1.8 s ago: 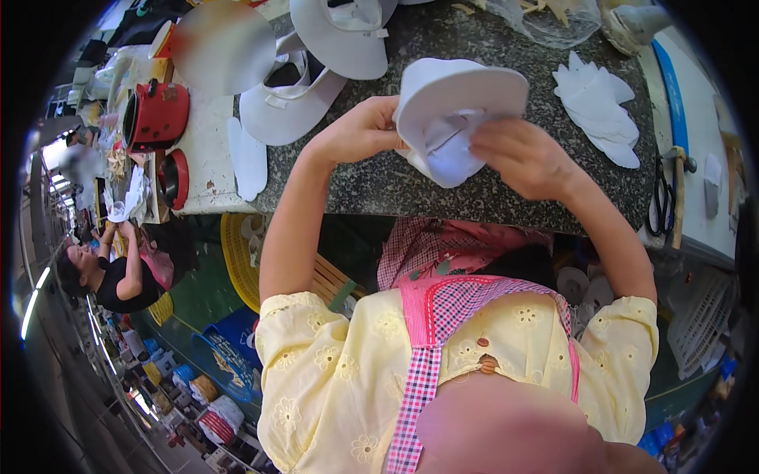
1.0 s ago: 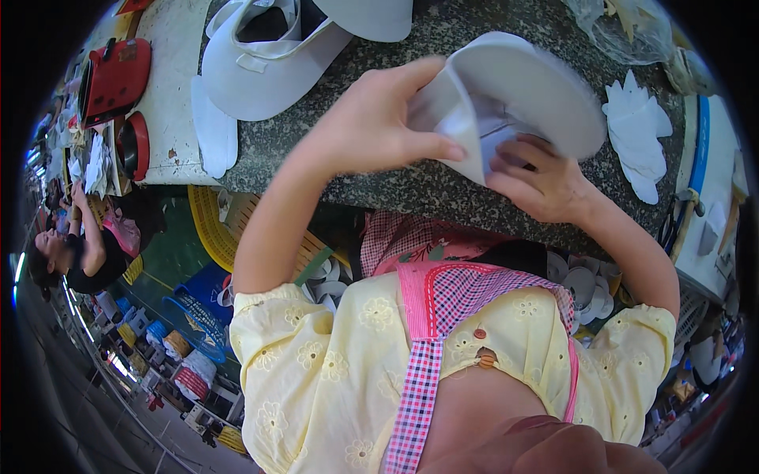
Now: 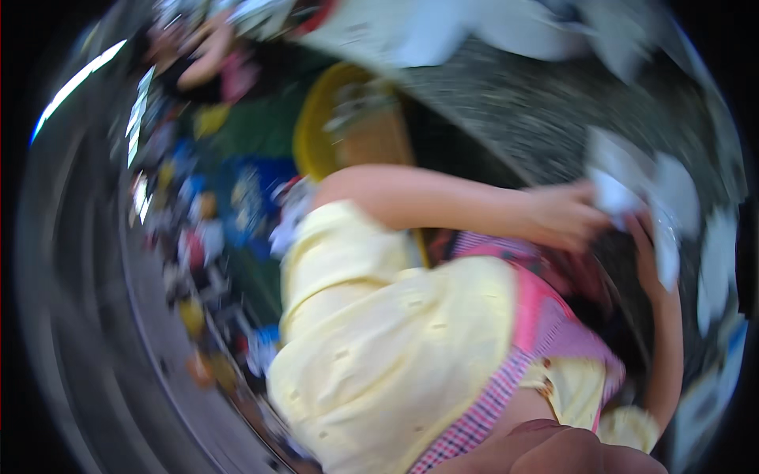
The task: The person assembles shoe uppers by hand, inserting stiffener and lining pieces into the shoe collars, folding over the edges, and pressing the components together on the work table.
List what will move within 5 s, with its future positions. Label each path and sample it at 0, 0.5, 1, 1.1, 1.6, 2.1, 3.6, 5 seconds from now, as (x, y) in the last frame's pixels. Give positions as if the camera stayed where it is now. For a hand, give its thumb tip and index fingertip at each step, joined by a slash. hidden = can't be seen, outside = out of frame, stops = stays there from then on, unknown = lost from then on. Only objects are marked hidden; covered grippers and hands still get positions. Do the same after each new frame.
white shoe upper with rhinestone bow: (640, 201) (671, 184) (650, 219) (662, 228) (711, 206) (717, 202) (685, 155) (688, 188)
left hand: (579, 226)/(581, 223) (613, 234)/(611, 232) (640, 236)/(654, 215) (639, 245)/(656, 224) (702, 174)/(709, 125) (710, 242)/(718, 212) (644, 154)/(675, 175) (636, 213)/(638, 209)
right hand: (648, 240)/(638, 216) (650, 236)/(647, 215) (683, 249)/(691, 247) (687, 252)/(691, 250) (724, 243)/(723, 228) (712, 254)/(718, 225) (662, 230)/(669, 222) (695, 202)/(698, 197)

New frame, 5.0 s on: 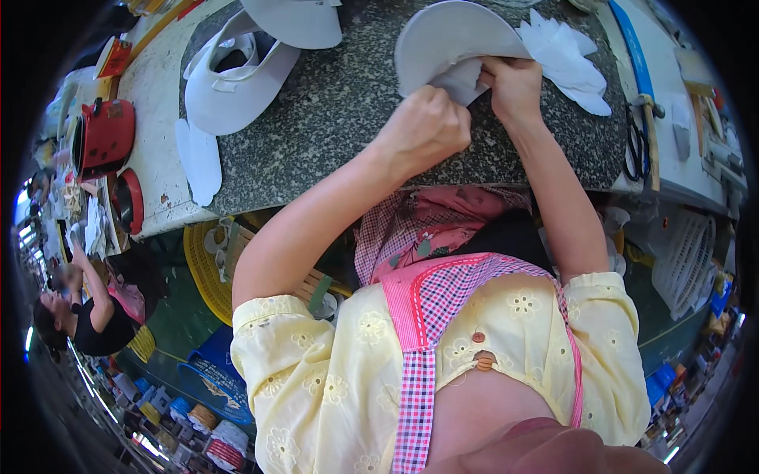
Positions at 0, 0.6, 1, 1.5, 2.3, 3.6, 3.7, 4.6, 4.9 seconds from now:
white shoe upper with rhinestone bow: (460, 50) (483, 46) (472, 55) (465, 64) (424, 86) (487, 36) (496, 40) (437, 74) (450, 78)
hammer with wooden handle: (651, 134) (651, 134) (651, 134) (651, 134) (651, 134) (651, 134) (651, 134) (646, 122) (538, 141)
left hand: (445, 121)/(443, 116) (461, 123)/(454, 121) (450, 123)/(447, 118) (442, 128)/(445, 108) (429, 147)/(439, 115) (512, 62)/(488, 29) (508, 56)/(491, 25) (407, 132)/(414, 112) (421, 128)/(423, 108)
right hand: (478, 50)/(477, 43) (497, 46)/(494, 34) (485, 81)/(481, 70) (484, 104)/(467, 84) (487, 117)/(463, 95) (538, 68)/(518, 41) (552, 69)/(531, 45) (626, 135)/(620, 114) (526, 157)/(528, 136)

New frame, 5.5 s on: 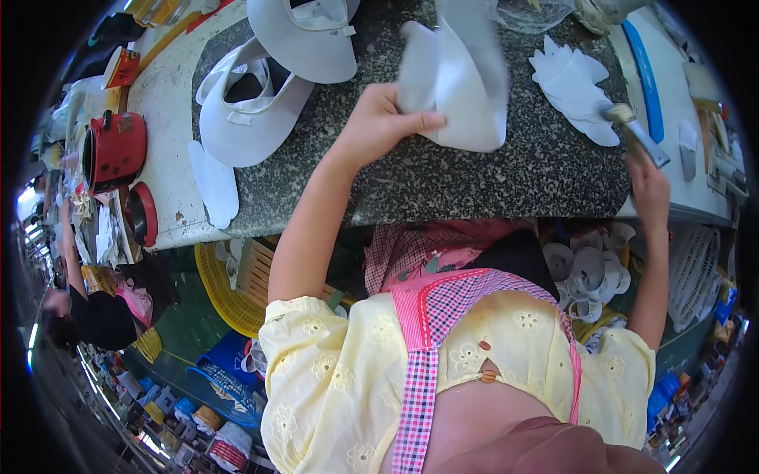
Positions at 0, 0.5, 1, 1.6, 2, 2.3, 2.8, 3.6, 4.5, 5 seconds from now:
white shoe upper with rhinestone bow: (457, 83) (513, 74) (472, 85) (423, 110) (419, 120) (410, 136) (417, 137) (431, 134) (431, 115) (437, 106)
hammer with wooden handle: (633, 140) (656, 145) stops
thin beige stiffener piece: hidden hidden hidden (550, 19) (472, 185) (411, 156) (415, 157) hidden hidden hidden
left hand: (445, 132)/(441, 122) (494, 59)/(497, 55) (434, 110)/(438, 93) (386, 154)/(398, 148) (384, 160)/(397, 145) (382, 178)/(388, 150) (383, 192)/(398, 164) (390, 185)/(405, 164) (398, 178)/(416, 153) (397, 176)/(418, 146)
right hand: (627, 159)/(632, 152) (557, 129)/(557, 87) (511, 121)/(508, 107) (563, 25)/(567, 23) (512, 166)/(505, 149) (433, 153)/(427, 146) (433, 141)/(427, 137) (436, 144)/(431, 132) (440, 138)/(432, 129) (444, 123)/(437, 108)

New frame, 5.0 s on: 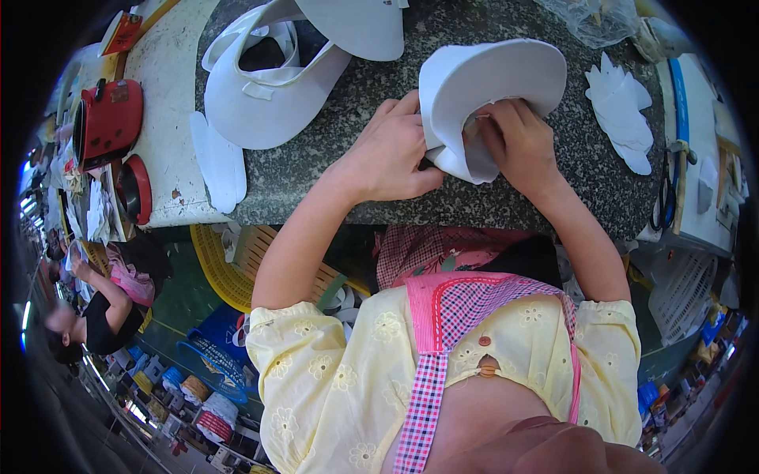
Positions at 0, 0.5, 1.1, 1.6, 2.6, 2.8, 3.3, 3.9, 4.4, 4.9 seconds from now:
white shoe upper with rhinestone bow: (484, 104) (479, 89) (565, 113) (562, 121) (566, 122) (573, 136) (565, 137) (549, 134) (567, 157) (539, 137)
left hand: (431, 174)/(456, 143) (440, 166)/(462, 136) (557, 186)/(559, 132) (547, 190)/(538, 162) (534, 175)/(539, 165) (522, 173)/(522, 162) (527, 177)/(528, 160) (524, 173)/(525, 159) (529, 203)/(529, 191) (502, 178)/(521, 163)
right hand: (487, 122)/(484, 106) (484, 179)/(485, 139) (586, 160)/(561, 104) (611, 157)/(573, 101) (592, 130)/(587, 103) (589, 135)/(593, 120) (574, 153)/(573, 121) (597, 152)/(576, 114) (586, 184)/(600, 141) (595, 169)/(552, 130)

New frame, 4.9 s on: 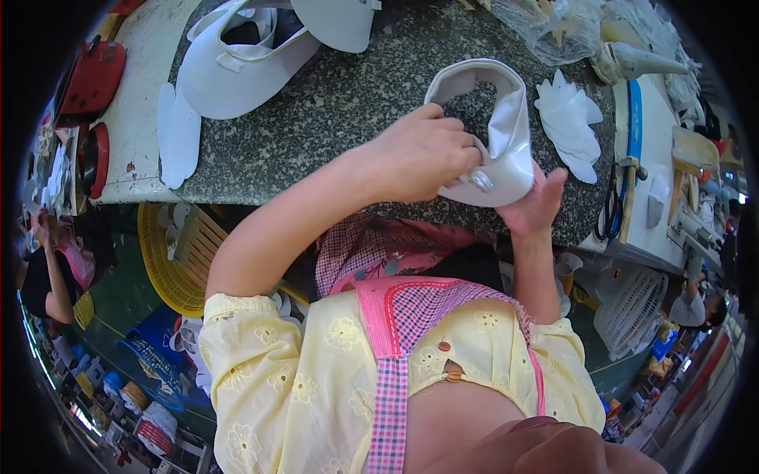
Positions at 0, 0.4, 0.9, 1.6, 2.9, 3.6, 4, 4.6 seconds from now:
white shoe upper with rhinestone bow: (486, 136) (507, 129) (487, 161) (497, 158) (468, 117) (526, 125) (522, 120) (520, 103)
left hand: (446, 174)/(466, 160) (496, 191)/(498, 156) (491, 185)/(486, 174) (527, 131)/(514, 137) (432, 174)/(462, 163) (465, 164)/(475, 154) (468, 162)/(472, 157) (471, 151)/(486, 146)
right hand: (540, 167)/(500, 132) (534, 161)/(525, 131) (545, 157)/(533, 124) (524, 178)/(528, 136) (484, 181)/(481, 166) (508, 193)/(505, 159) (507, 190)/(506, 153) (565, 173)/(572, 148)

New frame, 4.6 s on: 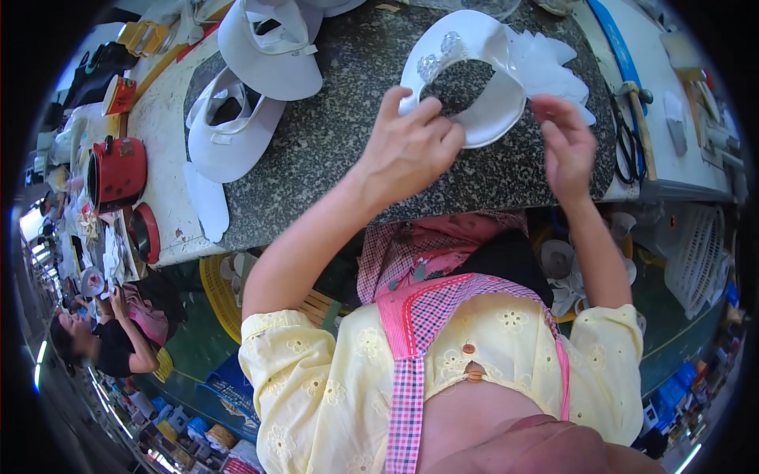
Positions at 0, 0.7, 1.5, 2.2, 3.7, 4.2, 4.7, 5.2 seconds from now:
white shoe upper with rhinestone bow: (465, 77) (392, 108) (424, 113) (422, 120) (428, 119) (474, 138) (493, 172) (444, 114)
left hand: (442, 141)/(453, 131) (387, 157)/(395, 122) (402, 157)/(425, 130) (387, 163)/(400, 149) (392, 175)/(424, 149) (415, 101)/(423, 88) (459, 117)/(421, 17) (413, 167)/(438, 147)
right hand: (541, 124)/(540, 96) (436, 171)/(420, 142) (476, 128)/(460, 112) (443, 173)/(439, 163) (517, 157)/(498, 142) (526, 140)/(512, 129) (489, 147)/(490, 151) (479, 162)/(467, 140)

